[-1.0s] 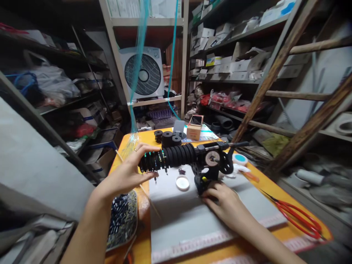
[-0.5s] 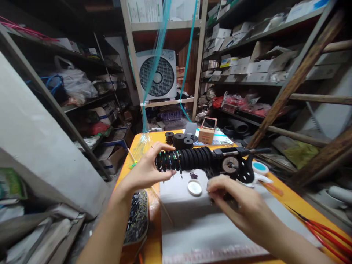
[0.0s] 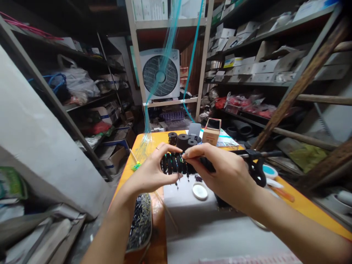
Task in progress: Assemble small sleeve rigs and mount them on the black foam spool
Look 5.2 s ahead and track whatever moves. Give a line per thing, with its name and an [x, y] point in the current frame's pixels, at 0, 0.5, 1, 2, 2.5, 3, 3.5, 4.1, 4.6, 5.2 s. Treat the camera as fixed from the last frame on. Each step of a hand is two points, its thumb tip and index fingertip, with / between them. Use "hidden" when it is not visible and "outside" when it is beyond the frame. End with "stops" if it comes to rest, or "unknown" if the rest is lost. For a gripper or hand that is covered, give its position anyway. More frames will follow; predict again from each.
black ribbed foam spool: [187, 163] [187, 163] [186, 163] [189, 161] [190, 163] [190, 163] [190, 163] [180, 164] [175, 166] [177, 165]
left hand: [178, 175]/[182, 155] [177, 174]/[182, 155] [177, 174]/[183, 155] [176, 174]/[181, 156] [179, 174]/[182, 154] [163, 180]/[176, 150] [168, 179]/[177, 153] [167, 178]/[175, 157] [168, 179]/[176, 157] [167, 179]/[174, 151]
right hand: [191, 158]/[190, 162] [191, 155]/[188, 159] [189, 158]/[187, 165] [189, 184]/[185, 180] [224, 206]/[218, 208] [221, 210]/[219, 213] [222, 205]/[219, 211] [167, 157]/[164, 161] [164, 160]/[160, 166] [167, 162]/[161, 168]

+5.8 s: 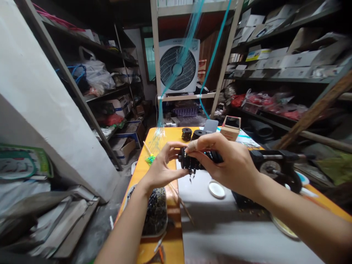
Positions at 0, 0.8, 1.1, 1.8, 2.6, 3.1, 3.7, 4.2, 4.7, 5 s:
black ribbed foam spool: [205, 158] [204, 158] [205, 159] [215, 156] [216, 159] [215, 158] [214, 157] [205, 160] stops
left hand: [190, 172]/[186, 149] [190, 172]/[185, 147] [189, 171]/[185, 148] [189, 169]/[185, 148] [189, 170]/[186, 145] [190, 168]/[204, 149] [198, 171]/[203, 149] stops
right hand: [193, 152]/[196, 153] [192, 152]/[194, 158] [192, 153]/[193, 161] [192, 175]/[185, 172] [250, 211]/[239, 213] [253, 218]/[243, 221] [246, 181]/[247, 186] [215, 152]/[216, 163] [217, 155]/[216, 166] [217, 161]/[215, 172]

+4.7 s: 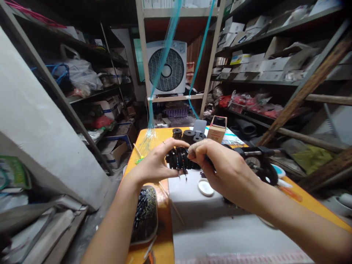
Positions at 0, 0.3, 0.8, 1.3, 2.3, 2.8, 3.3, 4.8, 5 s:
black ribbed foam spool: [191, 160] [190, 159] [195, 155] [201, 156] [208, 157] [201, 159] [200, 159] [201, 157] [202, 156]
left hand: [183, 171]/[189, 148] [183, 171]/[188, 149] [184, 171]/[188, 150] [184, 171]/[188, 150] [197, 168]/[198, 151] [198, 166]/[195, 148] [199, 166]/[196, 147] [179, 172]/[191, 146] [179, 169]/[192, 143]
right hand: [201, 155]/[200, 165] [201, 160]/[200, 172] [199, 171]/[195, 181] [216, 189]/[197, 183] [231, 185]/[228, 187] [213, 155]/[213, 156] [212, 156]/[212, 164] [238, 206]/[235, 210] [233, 205]/[231, 206]

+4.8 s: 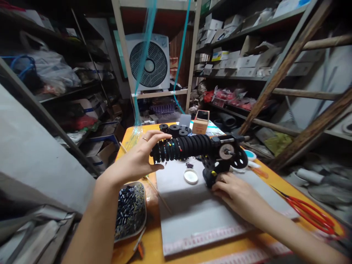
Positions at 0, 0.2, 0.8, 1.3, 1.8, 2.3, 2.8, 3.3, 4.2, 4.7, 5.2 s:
black ribbed foam spool: [181, 147] [182, 147] [182, 147] [182, 147] [180, 147] [174, 147] [175, 148] [174, 150] [179, 148] [174, 148] [174, 151]
left hand: [162, 164]/[172, 138] [163, 162]/[173, 135] [166, 157]/[166, 142] [166, 159]/[167, 142] [165, 160]/[167, 140] [165, 159]/[168, 142] [165, 164]/[167, 142] [164, 164]/[166, 143] [159, 165]/[167, 140] [156, 161]/[163, 138] [162, 143]/[164, 145]
right hand: [218, 189]/[216, 193] [214, 189]/[212, 190] [210, 199]/[206, 203] [205, 199]/[201, 206] [190, 190]/[182, 198] [163, 139]/[160, 143] [165, 144]/[164, 148] [167, 147]/[164, 150] [183, 173]/[170, 166] [173, 146]/[163, 136] [173, 155]/[170, 138]

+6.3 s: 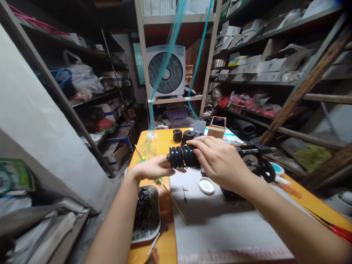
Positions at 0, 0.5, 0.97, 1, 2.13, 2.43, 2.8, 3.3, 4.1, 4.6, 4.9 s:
black ribbed foam spool: [195, 156] [195, 157] [196, 157] [197, 157] [199, 157] [202, 158] [199, 156] [198, 156] [202, 155] [199, 155] [206, 156]
small black sleeve rig on fishing line: [185, 194] [191, 222] hidden hidden [207, 255] [207, 255] [207, 255] hidden hidden hidden [182, 184]
left hand: [180, 177]/[182, 175] [188, 181]/[193, 198] [160, 122]/[161, 129] [160, 126]/[160, 130] [169, 168]/[173, 162] [175, 161]/[185, 160] [167, 163]/[166, 158] [198, 214]/[213, 217] [188, 196]/[201, 202] [181, 182]/[176, 171] [170, 170]/[175, 155]
right hand: [194, 151]/[188, 144] [193, 143]/[198, 152] [196, 154]/[190, 143] [196, 154]/[190, 143] [194, 144]/[195, 149] [196, 145]/[195, 149] [196, 144]/[195, 148] [186, 141]/[184, 135] [202, 163]/[200, 136] [192, 138]/[190, 135] [211, 134]/[200, 127]

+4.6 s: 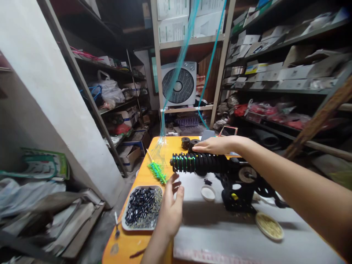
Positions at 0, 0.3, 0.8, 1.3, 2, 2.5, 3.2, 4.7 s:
black ribbed foam spool: [200, 163] [201, 164] [198, 163] [198, 162] [198, 162] [198, 162] [198, 162] [189, 162]
small black sleeve rig on fishing line: hidden [179, 184] [176, 175] hidden hidden hidden hidden hidden
left hand: [180, 184]/[178, 174] [171, 172]/[176, 160] [177, 153]/[177, 164] [168, 154]/[177, 148] [181, 170]/[180, 155] stops
right hand: [194, 147]/[193, 144] [205, 146]/[198, 139] [212, 182]/[205, 162] [204, 168]/[200, 150] [216, 158]/[204, 147] [251, 217]/[247, 218] [248, 222]/[240, 222] [180, 156]/[180, 159]

